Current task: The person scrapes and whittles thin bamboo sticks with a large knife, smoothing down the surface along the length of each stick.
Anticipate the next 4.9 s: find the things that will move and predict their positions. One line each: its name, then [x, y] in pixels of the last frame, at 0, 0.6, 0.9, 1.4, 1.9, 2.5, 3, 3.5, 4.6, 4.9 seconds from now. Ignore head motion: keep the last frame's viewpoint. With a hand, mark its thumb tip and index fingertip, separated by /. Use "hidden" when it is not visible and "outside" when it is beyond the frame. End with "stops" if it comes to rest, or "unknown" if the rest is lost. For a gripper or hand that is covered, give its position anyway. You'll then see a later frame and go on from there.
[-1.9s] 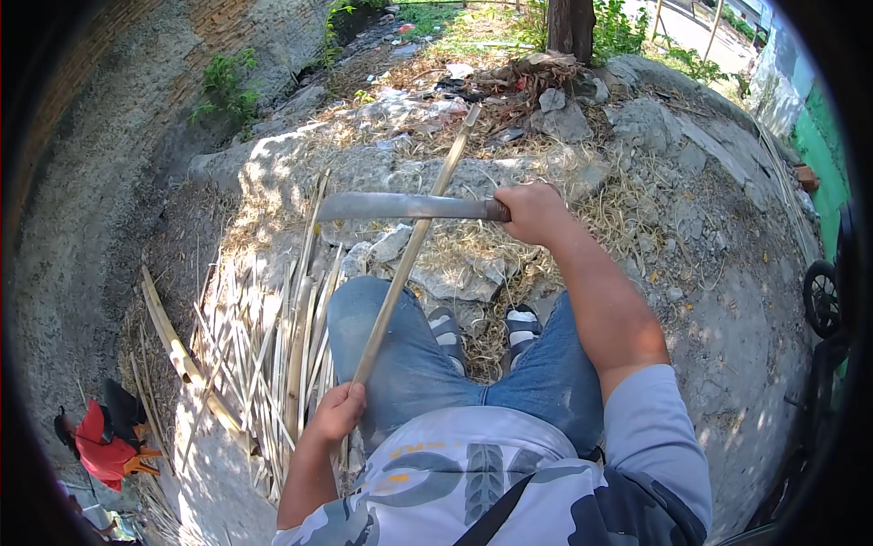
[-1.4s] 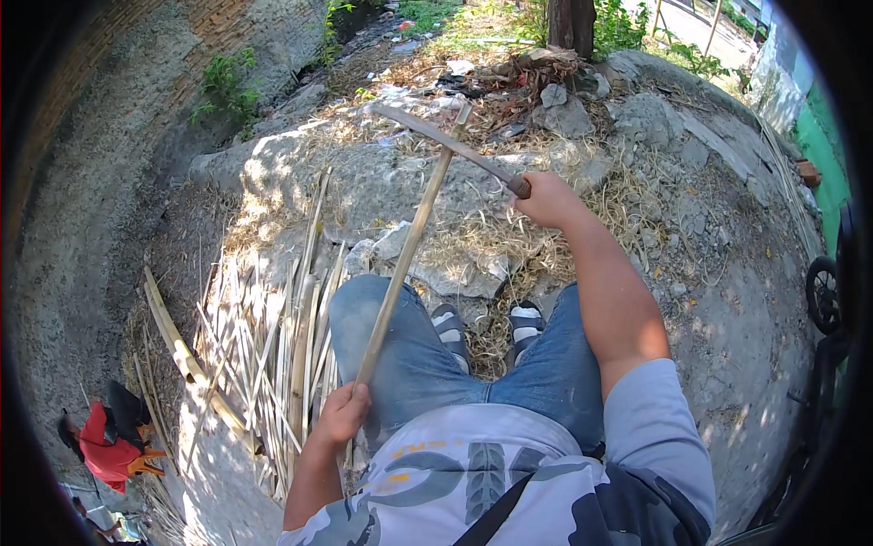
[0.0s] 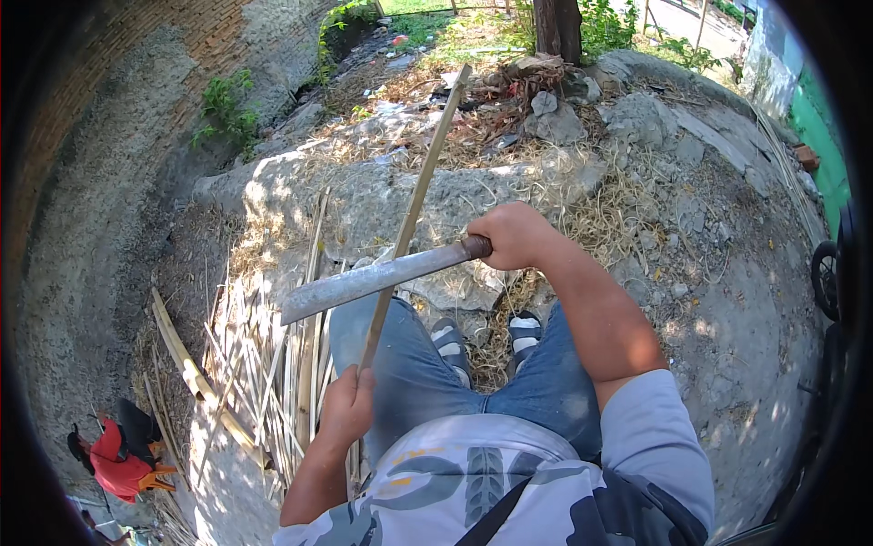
large knife with wooden handle: [394, 272] [415, 189] [405, 198] [453, 146] [386, 243] [376, 291] [398, 221] [463, 138] [381, 280] [436, 154]
thin bamboo stick: [408, 225] [404, 211] [391, 214] [416, 244] [407, 235] [381, 223] [407, 242] [405, 242] [403, 231] [402, 246]
left hand: [369, 370]/[370, 383] [365, 355]/[369, 366] [364, 359]/[369, 370] [370, 387]/[367, 395] [385, 385]/[372, 388] [382, 377]/[369, 381] [378, 393]/[367, 395] [376, 390]/[365, 393] [381, 389]/[369, 391] [375, 404]/[362, 408]
right hand: [491, 253]/[483, 245] [507, 220]/[503, 210] [497, 224]/[496, 213] [517, 207]/[518, 198] [478, 242]/[475, 229] [464, 264]/[458, 253] [489, 236]/[486, 226] [525, 199]/[528, 191] [472, 246]/[470, 236] [501, 215]/[504, 206]

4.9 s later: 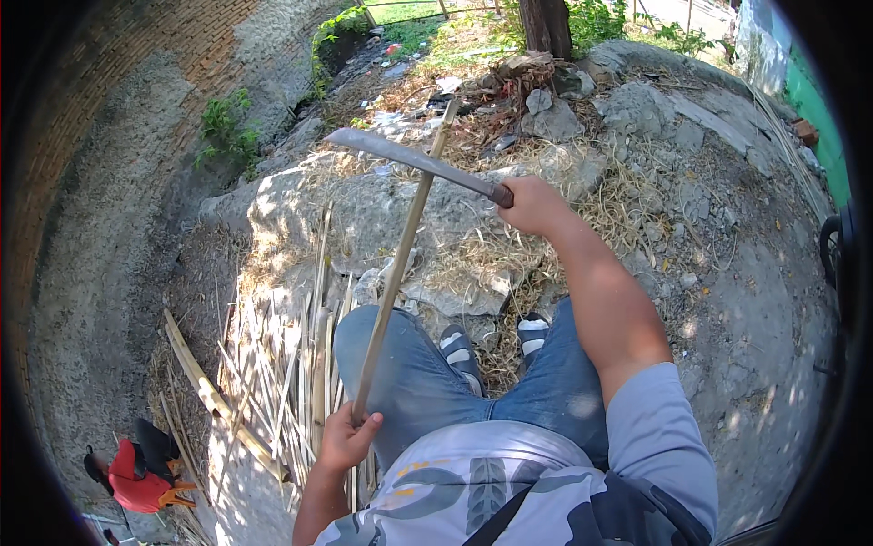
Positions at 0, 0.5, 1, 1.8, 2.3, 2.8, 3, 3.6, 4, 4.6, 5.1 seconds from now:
large knife with wooden handle: [427, 162] [383, 319] [380, 271] [383, 310] [404, 202] [417, 183] [429, 171] [416, 194] [412, 204] [446, 162] [425, 163]
thin bamboo stick: [401, 257] [405, 249] [404, 256] [406, 255] [404, 261] [409, 265] [407, 269] [406, 272] [405, 276] [415, 283] [405, 280]
left hand: [383, 414]/[371, 418] [398, 400]/[384, 404] [391, 411]/[380, 415] [395, 408]/[384, 415] [389, 414]/[378, 419] [381, 419]/[371, 424] [376, 419]/[365, 424] [367, 424]/[358, 429] [374, 425]/[363, 431] [369, 423]/[362, 431] [353, 421]/[353, 435]
right hand: [497, 219]/[500, 209] [463, 276]/[454, 267] [474, 258]/[470, 247] [466, 273]/[460, 264] [498, 228]/[495, 216] [503, 214]/[505, 204] [510, 206]/[511, 197] [505, 218]/[503, 207] [500, 223]/[498, 211] [519, 204]/[520, 197] [501, 218]/[500, 207]

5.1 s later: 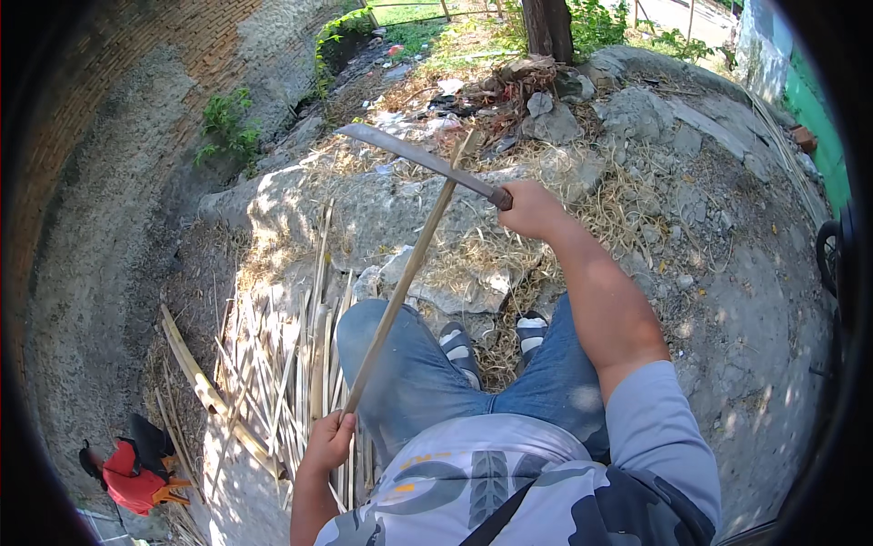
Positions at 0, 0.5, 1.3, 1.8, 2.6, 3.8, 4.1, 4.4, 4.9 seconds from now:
large knife with wooden handle: [431, 161] [490, 122] [429, 114] [387, 237] [436, 152] [378, 245] [390, 195] [377, 315] [369, 281]
thin bamboo stick: [408, 276] [395, 282] [385, 245] [384, 243] [397, 259] [391, 255] [374, 247] [398, 247] [393, 243]
left hand: [353, 415]/[353, 430] [337, 431]/[341, 448] [351, 408]/[355, 430] [364, 386]/[372, 407] [365, 405]/[372, 428] [386, 396]/[381, 408] [381, 398]/[374, 409] [391, 394]/[379, 406] [395, 394]/[384, 407]
right hand: [504, 216]/[502, 206] [528, 192]/[533, 185] [503, 183]/[510, 174] [479, 241]/[477, 227] [502, 211]/[504, 202] [469, 252]/[464, 243] [475, 239]/[474, 229] [460, 272]/[452, 264] [462, 266]/[453, 258]

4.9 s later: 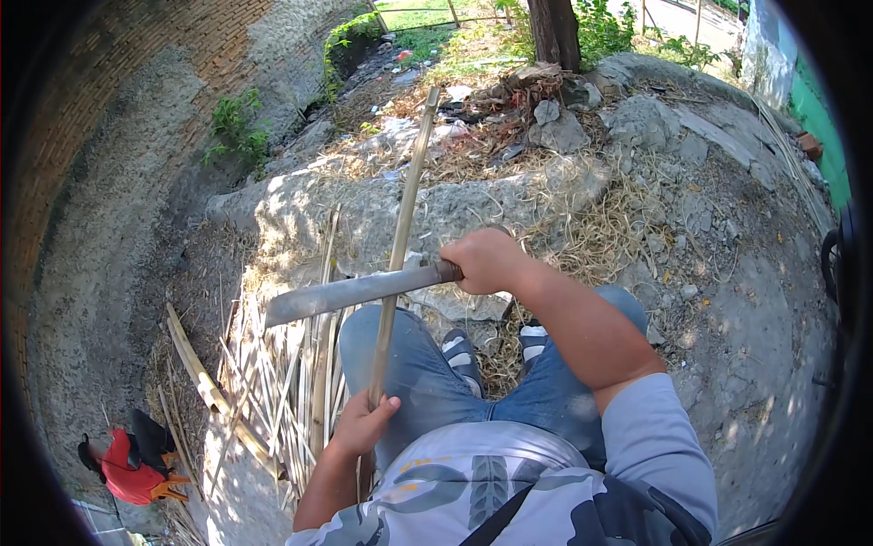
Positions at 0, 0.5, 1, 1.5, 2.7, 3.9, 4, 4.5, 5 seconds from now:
large knife with wooden handle: [374, 287] [433, 183] [384, 282] [383, 276] [394, 254] [438, 152] [426, 164] [422, 173] [395, 309]
thin bamboo stick: [398, 250] [432, 275] [419, 252] [404, 247] [416, 251] [431, 265] stops
left hand: [396, 399]/[385, 411] [405, 415]/[393, 422] [404, 409]/[390, 416] [399, 404]/[386, 412] [403, 406]/[389, 412] [401, 423]/[385, 428] unknown
right hand: [465, 274]/[457, 266] [501, 234]/[498, 226] [478, 264]/[469, 254] [472, 262]/[468, 253] [486, 253]/[479, 243] [502, 220]/[504, 210] [498, 222]/[502, 214] [500, 229]/[499, 219] [474, 275]/[466, 267]

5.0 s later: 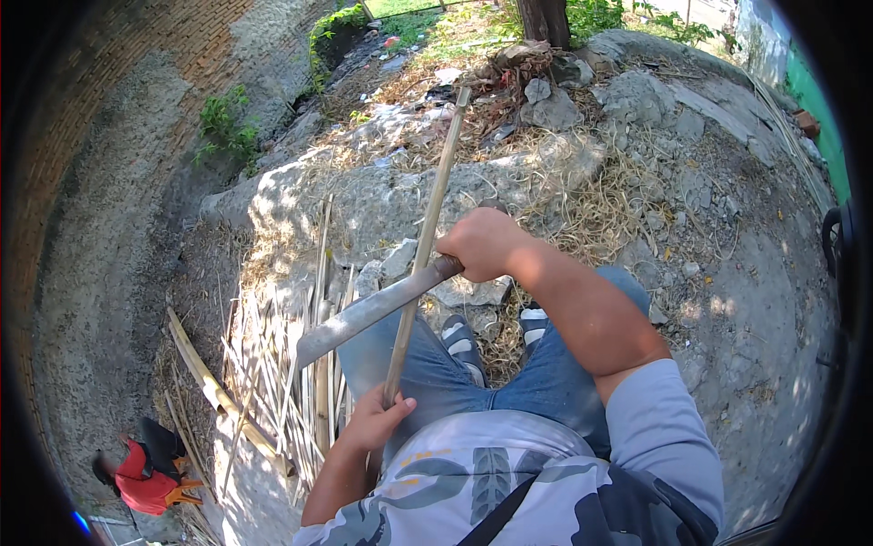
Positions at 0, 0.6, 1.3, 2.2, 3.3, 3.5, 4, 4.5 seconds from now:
large knife with wooden handle: [389, 299] [396, 219] [403, 205] [376, 291] [414, 156] [438, 125] [388, 286] [401, 234]
thin bamboo stick: [424, 247] [438, 248] [442, 254] [412, 237] [422, 250] [425, 249] [431, 249] [437, 258]
left hand: [413, 400]/[398, 406] [419, 407]/[404, 410] [420, 409]/[404, 412] [405, 396]/[391, 406] [395, 419]/[377, 422] [400, 417]/[384, 420] [410, 409]/[394, 411] [414, 413]/[398, 415]
right hand: [468, 260]/[459, 253] [488, 222]/[484, 213] [492, 220]/[487, 211] [466, 258]/[457, 249] [496, 208]/[494, 196] [499, 198]/[500, 188] [475, 255]/[466, 246] [492, 235]/[483, 226]

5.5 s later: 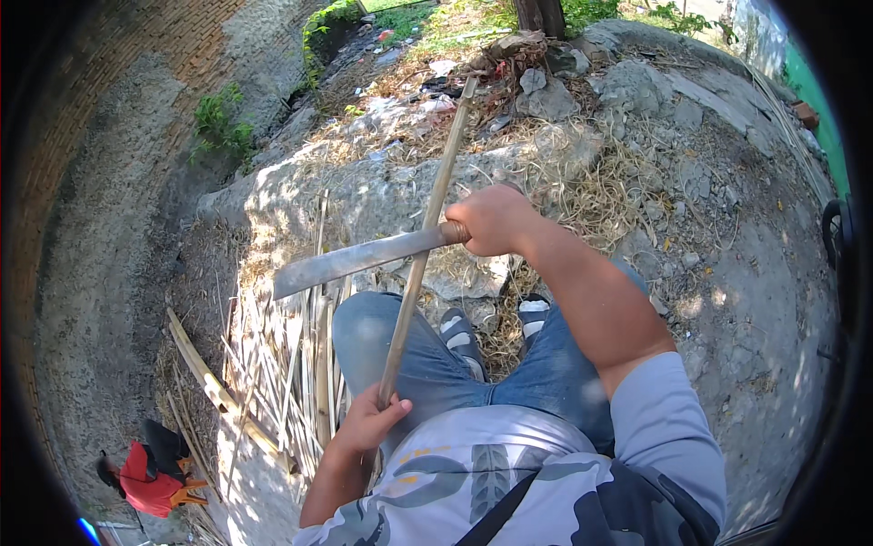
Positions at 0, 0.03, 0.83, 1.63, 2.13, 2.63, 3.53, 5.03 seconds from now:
large knife with wooden handle: [381, 251] [379, 261] [377, 249] [379, 273] [430, 121] [475, 95] [389, 218] [376, 283]
thin bamboo stick: [424, 242] [424, 242] [428, 233] [398, 239] [412, 222] [335, 225] [395, 243] [398, 239]
left hand: [409, 403]/[395, 407] [410, 402]/[395, 407] [410, 398]/[396, 402] [389, 416]/[372, 419] [346, 423]/[355, 442] [333, 398]/[353, 417] [370, 379]/[381, 394] [366, 374]/[382, 395]
right hand: [474, 240]/[464, 231] [472, 243]/[462, 234] [474, 236]/[463, 223] [469, 228]/[468, 218] [501, 186]/[503, 174] [504, 169]/[516, 163] [478, 225]/[476, 215] [464, 257]/[462, 242]

